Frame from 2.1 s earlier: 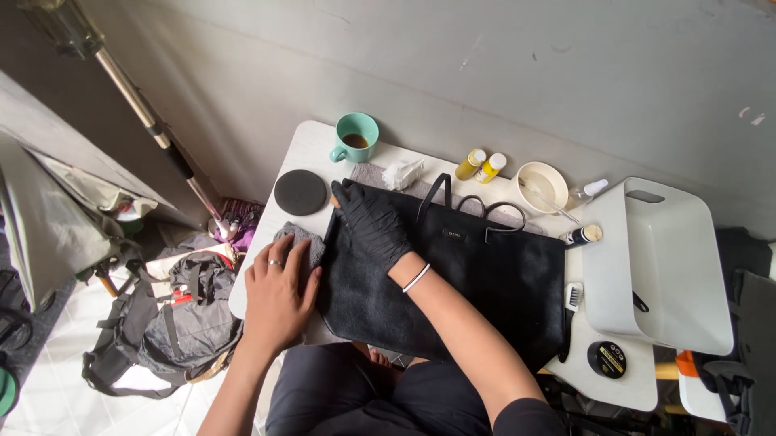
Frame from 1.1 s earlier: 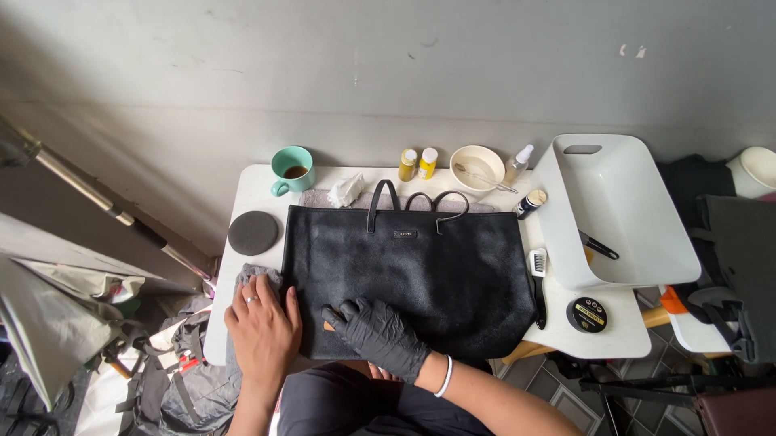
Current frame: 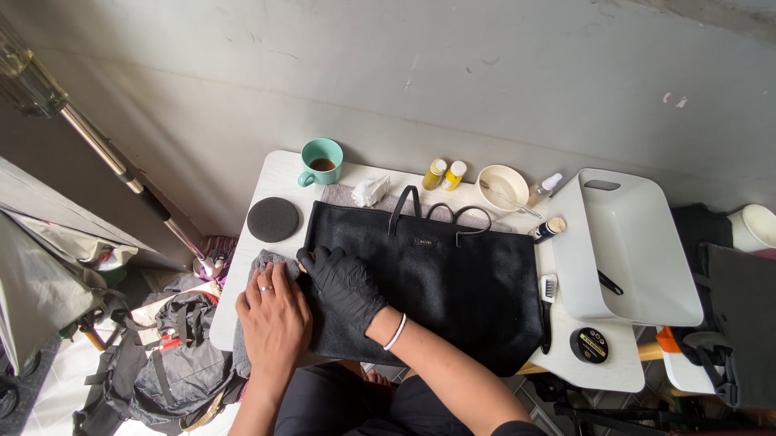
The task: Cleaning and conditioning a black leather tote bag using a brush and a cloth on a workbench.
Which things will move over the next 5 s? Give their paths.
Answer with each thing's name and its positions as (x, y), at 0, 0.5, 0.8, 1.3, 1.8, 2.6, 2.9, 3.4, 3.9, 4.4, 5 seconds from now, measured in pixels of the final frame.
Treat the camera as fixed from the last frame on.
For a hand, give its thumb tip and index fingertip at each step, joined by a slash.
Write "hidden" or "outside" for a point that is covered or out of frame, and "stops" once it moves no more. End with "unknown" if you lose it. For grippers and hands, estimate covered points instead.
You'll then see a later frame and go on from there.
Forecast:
small wooden brush: (308, 266) (343, 331) (370, 322) (341, 262) (334, 273) (364, 315) (353, 265) (340, 229) (343, 296) (389, 329) (361, 261)
right hand: (315, 268)/(307, 252) (345, 333)/(338, 316) (359, 322)/(372, 311) (333, 262)/(342, 247) (321, 274)/(326, 255) (366, 324)/(357, 294) (361, 271)/(348, 247) (347, 239)/(342, 216) (343, 306)/(337, 280) (388, 336)/(376, 304) (375, 270)/(354, 243)

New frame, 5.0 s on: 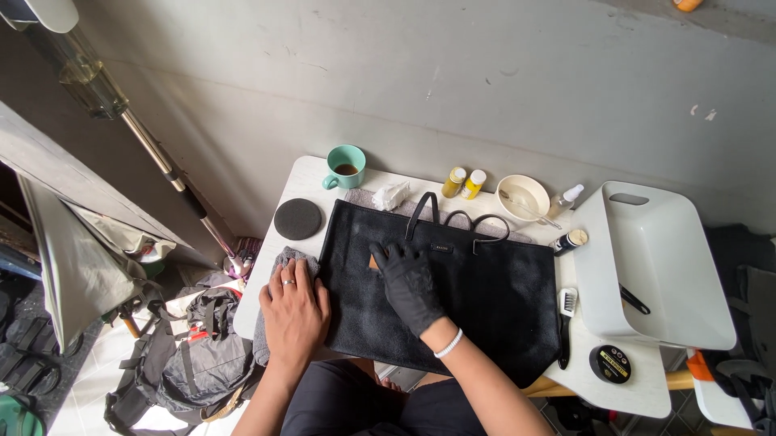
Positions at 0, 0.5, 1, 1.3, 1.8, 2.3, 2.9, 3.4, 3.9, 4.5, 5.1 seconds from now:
small wooden brush: (378, 262) (379, 286) (429, 325) (467, 311) (435, 285) (398, 279) (447, 286) (357, 265) (413, 317) (486, 275) (370, 236)
right hand: (391, 271)/(372, 244) (385, 293)/(374, 264) (440, 342)/(422, 306) (472, 334)/(466, 295) (443, 302)/(430, 268) (398, 289)/(391, 261) (455, 308)/(443, 270) (372, 274)/(349, 250) (422, 328)/(408, 296) (478, 278)/(491, 261) (363, 242)/(373, 235)

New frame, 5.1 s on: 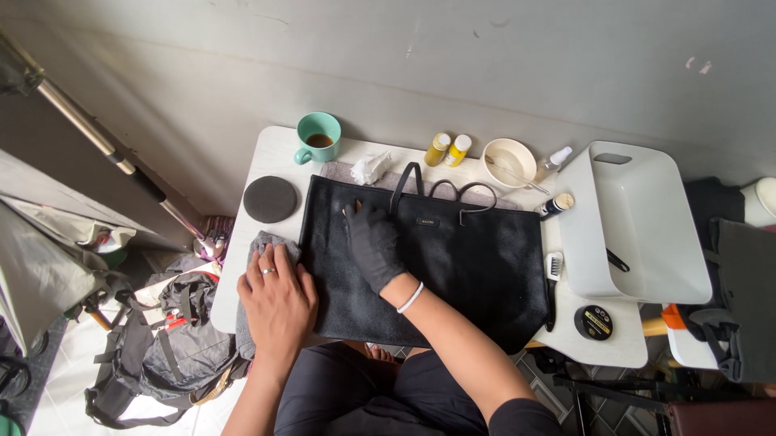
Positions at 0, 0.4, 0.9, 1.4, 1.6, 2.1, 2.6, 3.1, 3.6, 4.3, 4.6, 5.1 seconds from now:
small wooden brush: (354, 212) (304, 201) (310, 262) (373, 310) (421, 307) (415, 269) (361, 229) (375, 241) (415, 289) (363, 272) (386, 286) (413, 284)
right hand: (348, 218)/(358, 210) (298, 207)/(301, 185) (305, 265)/(302, 245) (370, 319)/(368, 300) (412, 312)/(415, 291) (406, 274)/(413, 253) (350, 231)/(362, 223) (366, 247)/(370, 229) (406, 297)/(408, 269) (361, 281)/(354, 253) (389, 299)/(376, 265) (412, 293)/(407, 264)

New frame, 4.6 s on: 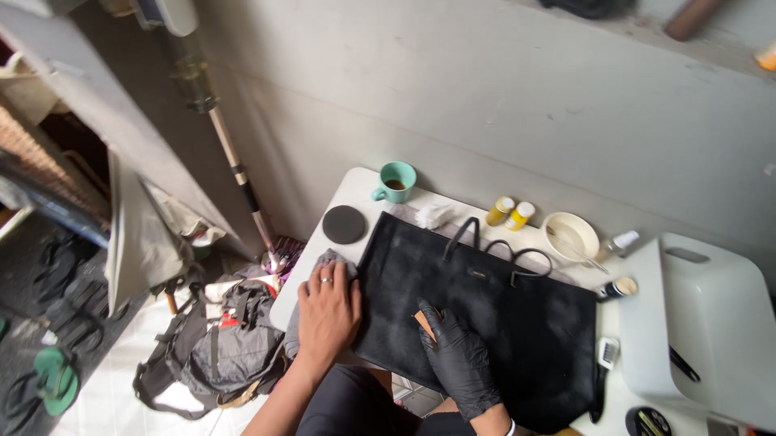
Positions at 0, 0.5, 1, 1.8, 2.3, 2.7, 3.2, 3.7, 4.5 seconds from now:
small wooden brush: (427, 323) (454, 329) (428, 279) (527, 357) (528, 306) (454, 290) (490, 328) (500, 330) (502, 329)
left hand: (357, 283)/(342, 263) (359, 283)/(345, 264) (357, 284)/(342, 264) (361, 284)/(347, 265) (363, 286)/(348, 265) (362, 285)/(349, 265) (371, 283)/(354, 260) (520, 226)/(521, 205) (522, 235)/(526, 204)
right hand: (427, 339)/(422, 301) (451, 338)/(451, 308) (424, 286)/(429, 264) (520, 368)/(535, 334) (523, 308)/(536, 297) (448, 296)/(461, 279) (488, 340)/(499, 309) (491, 331)/(509, 313) (495, 332)/(511, 309)

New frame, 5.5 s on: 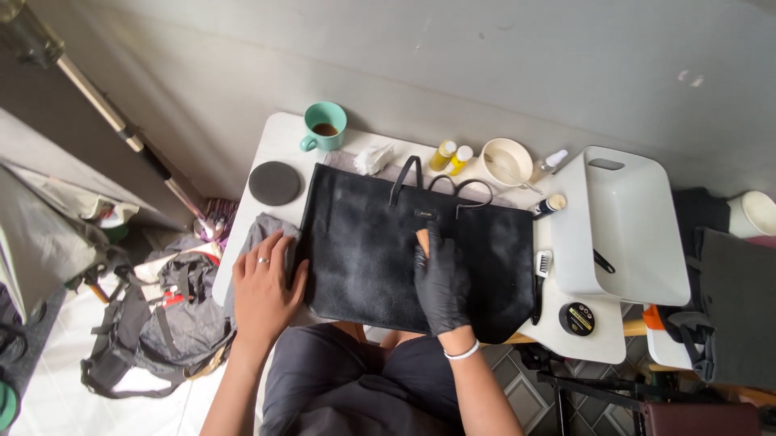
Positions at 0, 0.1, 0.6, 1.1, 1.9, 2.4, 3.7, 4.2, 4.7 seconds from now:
small wooden brush: (424, 242) (394, 241) (319, 180) (316, 254) (393, 257) (336, 182) (479, 279) (413, 227) (318, 194)
left hand: (308, 263)/(290, 240) (307, 263)/(289, 240) (299, 260)/(290, 241) (295, 259)/(291, 242) (297, 258)/(291, 240) (291, 257)/(286, 238) (300, 258)/(293, 239) (294, 257)/(287, 237) (292, 260)/(281, 234)
right hand: (415, 252)/(431, 223) (388, 252)/(396, 226) (321, 187)/(311, 165) (323, 257)/(301, 228) (392, 268)/(382, 241) (332, 190)/(330, 163) (472, 287)/(483, 264) (409, 237)/(409, 211) (314, 194)/(312, 175)

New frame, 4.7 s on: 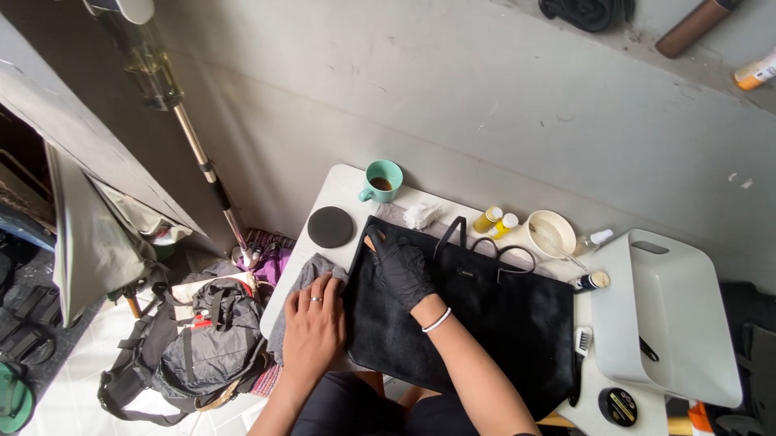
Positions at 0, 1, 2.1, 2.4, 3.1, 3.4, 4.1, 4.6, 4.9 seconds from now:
small wooden brush: (372, 243) (389, 320) (429, 280) (383, 281) (506, 339) (487, 315) (361, 265) (406, 334) (494, 350)
right hand: (368, 243)/(369, 226) (389, 334)/(388, 303) (421, 289)/(427, 265) (379, 295)/(381, 270) (500, 351)/(512, 319) (478, 323)/(490, 299) (357, 280)/(355, 255) (401, 341)/(401, 325) (497, 366)/(495, 337)

